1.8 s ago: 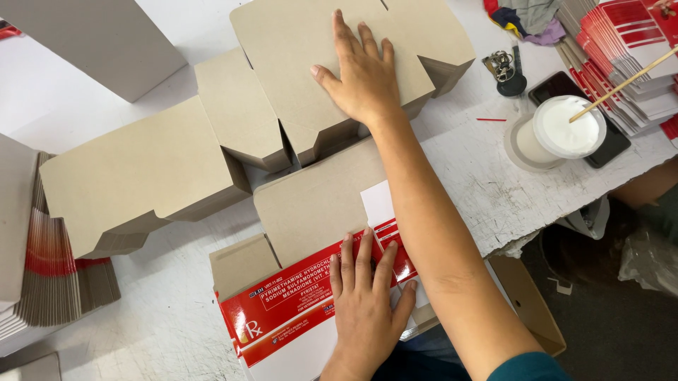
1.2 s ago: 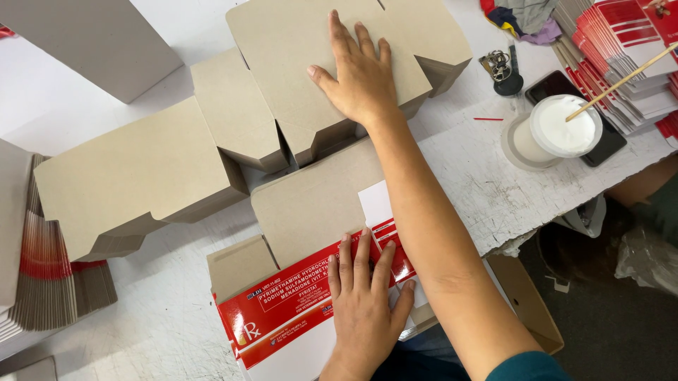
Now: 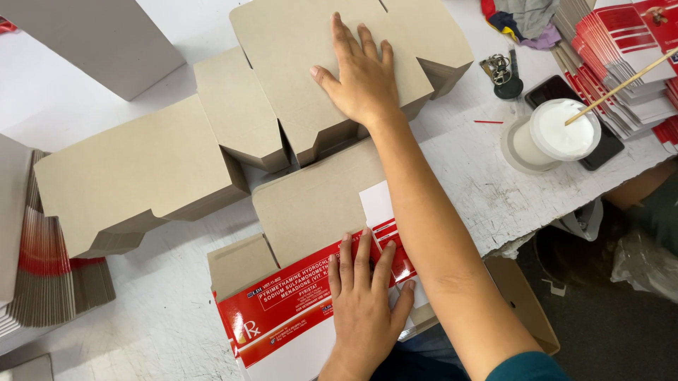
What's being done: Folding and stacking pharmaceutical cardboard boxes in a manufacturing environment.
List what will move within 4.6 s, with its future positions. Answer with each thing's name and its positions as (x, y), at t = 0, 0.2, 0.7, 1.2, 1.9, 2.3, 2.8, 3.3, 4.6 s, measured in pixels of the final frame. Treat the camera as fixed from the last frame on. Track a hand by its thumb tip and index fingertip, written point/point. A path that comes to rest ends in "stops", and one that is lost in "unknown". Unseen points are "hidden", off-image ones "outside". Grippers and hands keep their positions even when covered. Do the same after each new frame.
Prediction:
red and white cardboard carton blank: (273, 97) (273, 97) (275, 103) (280, 108) (276, 106) (334, 276) (333, 279) (335, 276) (350, 251)
red and white cardboard carton blank: hidden hidden hidden hidden hidden (260, 139) (288, 97) (267, 146) (267, 146)
left hand: (409, 285)/(389, 245) (409, 285)/(388, 246) (411, 284)/(396, 240) (413, 282)/(396, 238) (412, 282)/(394, 238) (405, 275)/(384, 235) (331, 284)/(316, 258) (371, 278)/(354, 246) (283, 357)/(249, 325)
right hand: (312, 69)/(338, 15) (314, 69)/(340, 14) (333, 65)/(336, 15) (346, 116)/(311, 61) (380, 127)/(347, 102) (409, 253)/(392, 229) (327, 95)/(338, 42) (389, 242)/(381, 186) (380, 267)/(387, 190)

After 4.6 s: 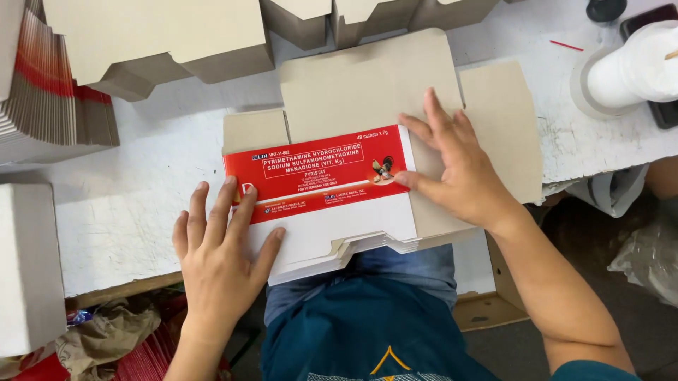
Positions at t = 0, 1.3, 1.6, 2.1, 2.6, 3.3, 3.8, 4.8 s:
left hand: (278, 234)/(250, 194) (365, 249)/(337, 163) (363, 245)/(343, 159) (358, 247)/(349, 170) (360, 252)/(349, 173) (360, 250)/(351, 172) (357, 256)/(349, 174) (360, 256)/(352, 176)
right hand: (401, 171)/(438, 83) (636, 116)/outside (631, 112)/(667, 89) (624, 129)/(611, 103) (430, 156)/(410, 145) (491, 194)/(472, 173) (432, 174)/(438, 118) (424, 179)/(427, 125)

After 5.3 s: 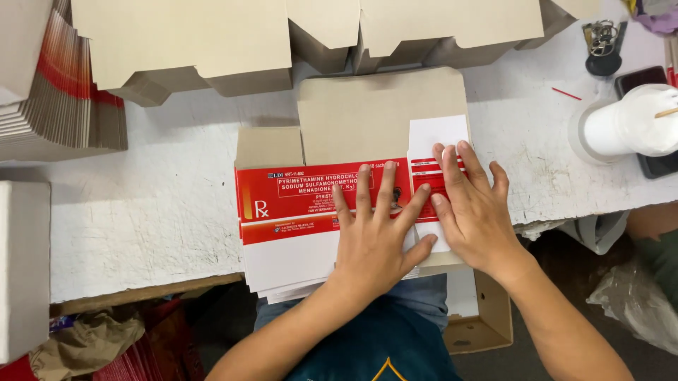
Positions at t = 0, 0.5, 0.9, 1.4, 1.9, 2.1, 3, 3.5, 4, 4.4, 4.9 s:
red and white cardboard carton blank: (334, 20) (338, 1) (335, 205) (345, 190) (342, 181) (365, 180) (374, 177) (375, 181) (374, 180) (377, 177) (367, 178)
left hand: (433, 241)/(426, 187) (434, 239)/(424, 188) (416, 245)/(415, 212) (407, 240)/(410, 217) (289, 253)/(270, 205) (306, 249)/(293, 201) (332, 240)/(303, 180) (375, 267)/(364, 182) (378, 269)/(364, 185) (377, 268)/(363, 184) (371, 265)/(363, 182)
right hand: (436, 197)/(448, 146) (433, 17)/outside (428, 267)/(402, 220) (429, 204)/(442, 154) (427, 198)/(449, 144) (438, 192)/(461, 135) (417, 209)/(461, 140) (444, 192)/(440, 146) (449, 180)/(423, 165) (483, 229)/(457, 212) (446, 208)/(463, 145)

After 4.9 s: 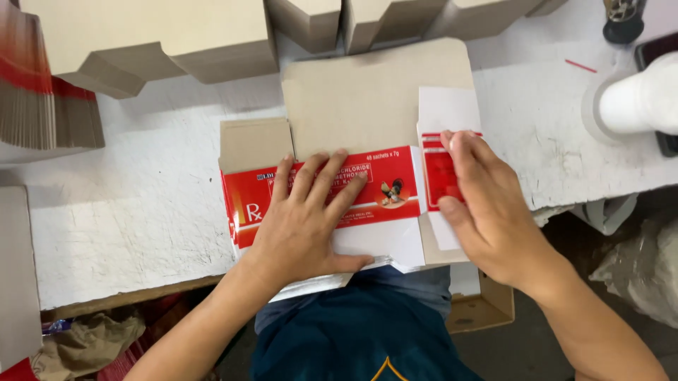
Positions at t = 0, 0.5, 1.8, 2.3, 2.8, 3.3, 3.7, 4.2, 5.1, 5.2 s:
red and white cardboard carton blank: (307, 7) (307, 7) outside (301, 109) (337, 175) (347, 170) (361, 177) (365, 169) (378, 164) (380, 164)
left hand: (368, 262)/(358, 174) (372, 265)/(358, 175) (435, 232)/(431, 178) (426, 229)/(424, 187) (413, 223)/(416, 205) (324, 243)/(316, 221) (282, 245)/(275, 194) (299, 241)/(276, 193) (328, 284)/(284, 202) (328, 285)/(285, 203)
right hand: (447, 202)/(466, 133) (432, 192)/(453, 137) (437, 5)/outside (489, 191)/(497, 172) (434, 179)/(448, 119) (441, 175)/(457, 119) (438, 175)/(461, 112) (417, 196)/(466, 114) (638, 130)/(673, 108) (643, 128)/(673, 106)

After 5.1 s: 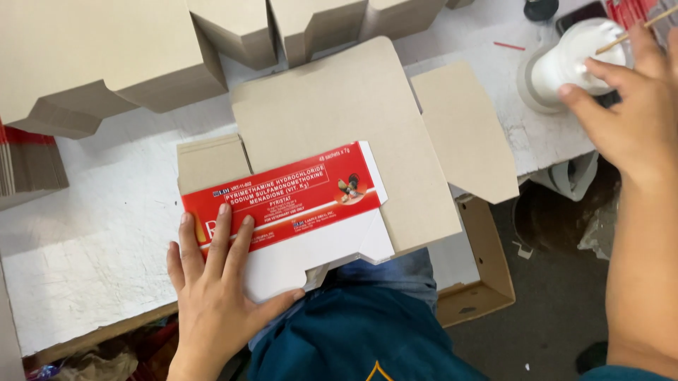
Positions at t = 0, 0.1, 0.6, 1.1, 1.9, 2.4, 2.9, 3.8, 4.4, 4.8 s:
red and white cardboard carton blank: (334, 169) (336, 169) (326, 172) (325, 179) (329, 169) (316, 174) (316, 175) (316, 183) hidden hidden
red and white cardboard carton blank: (233, 16) (233, 16) (233, 16) (233, 16) (233, 16) (233, 16) (233, 16) (265, 135) (284, 201) (285, 184)
left hand: (300, 291)/(246, 219) (301, 292)/(247, 220) (300, 289)/(263, 229) (301, 292)/(266, 230) (303, 290)/(266, 229) (303, 290)/(266, 230) (332, 266)/(290, 209) (394, 226)/(374, 176) (380, 223)/(373, 196) (293, 250)/(279, 218)
right hand: (575, 99)/(603, 74) (578, 97)/(601, 72) (460, 170)/(432, 146) (390, 165)/(368, 154) (526, 146)/(505, 92) (396, 177)/(400, 125) (393, 177)/(398, 122) unknown

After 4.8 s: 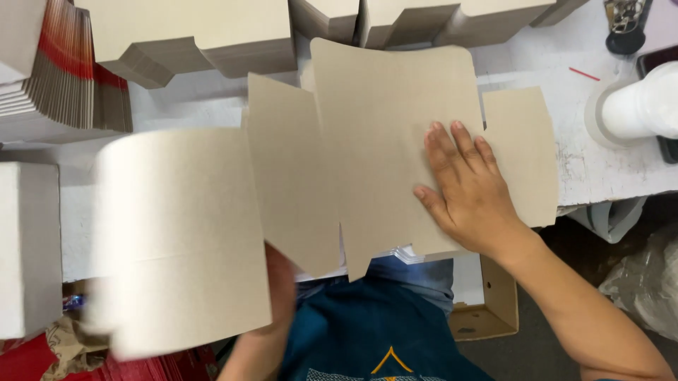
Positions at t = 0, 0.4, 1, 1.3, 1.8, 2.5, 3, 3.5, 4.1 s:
red and white cardboard carton blank: (344, 175) (373, 162) (373, 166) (377, 166) (379, 161) (374, 170) (370, 168) (374, 164) (364, 166)
left hand: (342, 239)/(336, 206) (306, 234)/(285, 183) (316, 244)/(284, 186) (321, 273)/(289, 194) (331, 279)/(295, 199) (331, 282)/(306, 211) (331, 283)/(307, 213) (334, 281)/(309, 211) (328, 279)/(307, 213)
right hand: (420, 190)/(432, 135) (430, 179)/(467, 105) (419, 195)/(451, 122) (592, 141)/(654, 93) (628, 136)/outside (488, 186)/(472, 164) (438, 167)/(423, 154) (461, 223)/(436, 207) (444, 192)/(452, 135)

